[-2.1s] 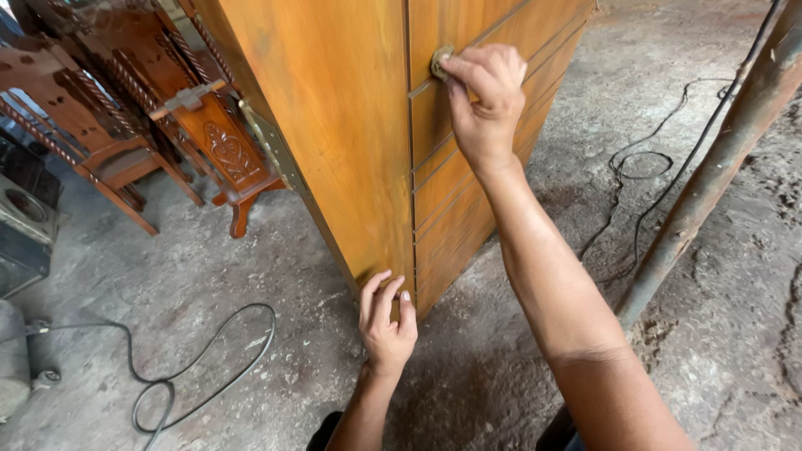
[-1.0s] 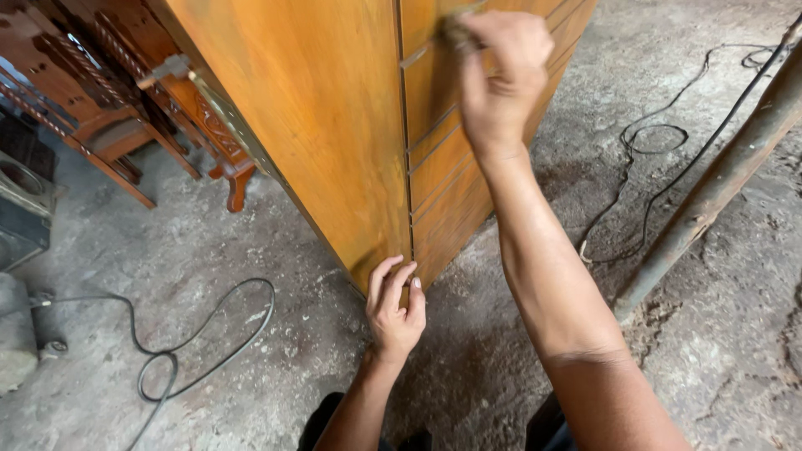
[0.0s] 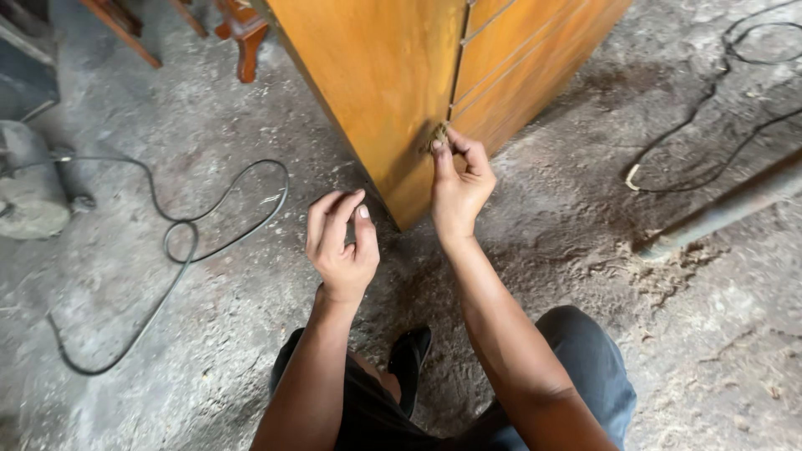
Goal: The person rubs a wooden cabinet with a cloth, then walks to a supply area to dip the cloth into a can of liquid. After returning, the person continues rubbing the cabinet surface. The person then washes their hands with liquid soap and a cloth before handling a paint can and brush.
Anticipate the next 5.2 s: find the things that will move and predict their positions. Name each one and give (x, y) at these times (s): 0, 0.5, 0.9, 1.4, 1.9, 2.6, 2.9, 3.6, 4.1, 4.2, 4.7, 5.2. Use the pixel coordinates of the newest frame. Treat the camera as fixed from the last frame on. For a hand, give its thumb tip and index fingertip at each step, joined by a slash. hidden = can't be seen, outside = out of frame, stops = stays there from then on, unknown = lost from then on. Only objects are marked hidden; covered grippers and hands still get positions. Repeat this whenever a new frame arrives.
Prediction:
small brown stained cloth: (437, 137) (416, 111) (411, 158) (329, 13) (347, 238) (244, 238) (207, 251) (105, 226) outside outside outside outside
left hand: (358, 210)/(357, 194) (338, 269)/(337, 251) (326, 253)/(323, 235) (318, 270)/(316, 254) (307, 279)/(303, 265) (252, 280)/(243, 269) (205, 278)/(197, 269) (73, 257)/(68, 250) outside outside outside outside
right hand: (439, 148)/(444, 138) (407, 127)/(411, 122) (406, 160)/(408, 155) (336, 73)/(352, 67) (355, 243)/(357, 234) (250, 242)/(246, 238) (209, 245)/(205, 239) (107, 218)/(110, 217) outside outside outside outside

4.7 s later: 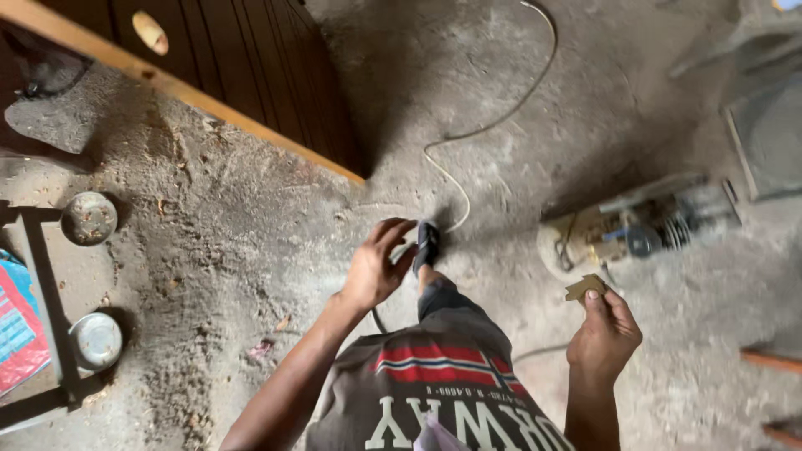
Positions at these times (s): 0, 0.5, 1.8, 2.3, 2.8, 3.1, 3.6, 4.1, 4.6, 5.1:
small brown stained cloth: (584, 288) outside outside outside outside outside outside outside outside outside
left hand: (414, 250)/(412, 223) (347, 8)/outside outside outside outside outside outside outside outside outside
right hand: (592, 293)/(598, 282) outside outside outside outside outside outside outside outside outside

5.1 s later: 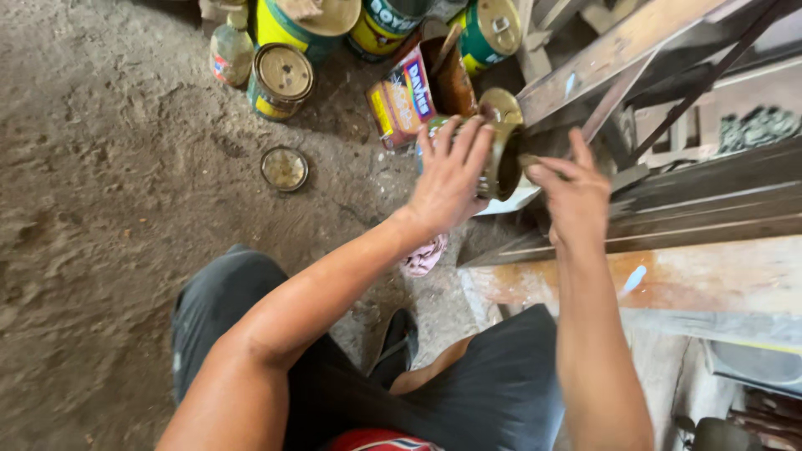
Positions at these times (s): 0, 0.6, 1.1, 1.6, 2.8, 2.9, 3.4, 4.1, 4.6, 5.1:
small brown stained cloth: (529, 163) (534, 169) hidden hidden (481, 159) (480, 160) (489, 192) outside outside outside
small open can of dark liquid: (479, 158) (488, 152) (495, 140) (496, 135) (428, 146) (409, 151) (405, 167) (405, 167) (405, 167) hidden
left hand: (480, 202)/(486, 126) (463, 204)/(493, 133) (463, 196)/(505, 132) (471, 172)/(511, 144) (416, 181)/(408, 121) (400, 184)/(387, 127) (381, 222)/(338, 179) outside outside outside
right hand: (530, 170)/(533, 155) (539, 184)/(549, 167) (494, 178)/(499, 170) (488, 173)/(493, 161) (482, 167)/(489, 157) (482, 166)/(489, 155) (502, 189)/(498, 180) outside outside outside

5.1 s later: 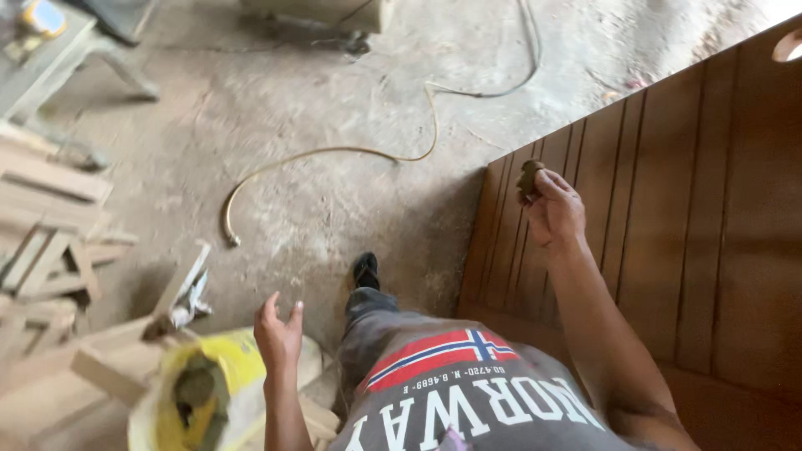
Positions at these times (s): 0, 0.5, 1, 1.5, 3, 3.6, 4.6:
small brown stained cloth: (530, 178) (579, 22) outside outside outside outside outside
left hand: (298, 301)/(276, 289) (428, 49)/(421, 20) outside outside outside outside outside
right hand: (544, 170)/(534, 164) (595, 17)/(586, 15) outside outside outside outside outside

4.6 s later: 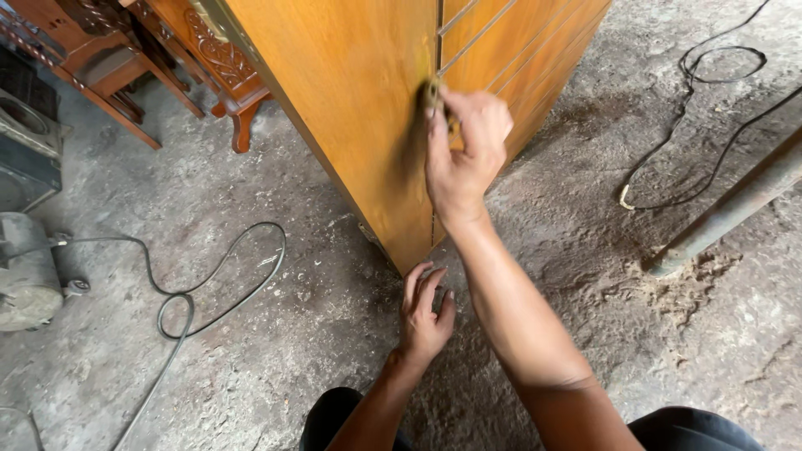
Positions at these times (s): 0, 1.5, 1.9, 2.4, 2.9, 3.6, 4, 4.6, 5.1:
small brown stained cloth: (431, 94) (429, 147) (423, 139) (425, 198) (429, 163) (440, 128) (386, 221) (394, 234) (396, 236)
left hand: (448, 294)/(441, 269) (437, 285)/(428, 265) (420, 282)/(412, 263) (403, 281)/(396, 263) (405, 281)/(398, 265) (410, 279)/(402, 264) (360, 277)/(351, 262) (365, 276)/(358, 261) (374, 275)/(369, 259)
right hand: (436, 115)/(442, 96) (430, 152)/(435, 138) (428, 155)/(434, 144) (423, 196)/(427, 191) (428, 156)/(435, 149) (436, 132)/(442, 126) (387, 231)/(393, 222) (392, 232)/(398, 225) (399, 236)/(404, 231)

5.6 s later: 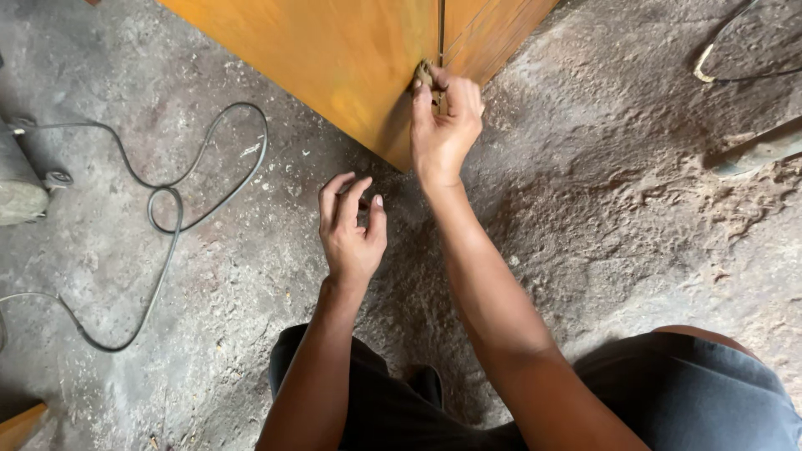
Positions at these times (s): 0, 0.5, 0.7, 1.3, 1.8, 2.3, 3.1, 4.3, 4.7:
small brown stained cloth: (425, 75) outside outside outside hidden outside (391, 80) (426, 118) (427, 64)
left hand: (376, 198)/(368, 179) (399, 191)/(390, 172) (410, 197)/(400, 177) (428, 195)/(419, 173) (433, 194)/(427, 175) (433, 193)/(427, 173) (403, 188)/(395, 170) (366, 187)/(362, 170) (385, 191)/(380, 175)
right hand: (424, 86)/(431, 78) outside outside outside unknown

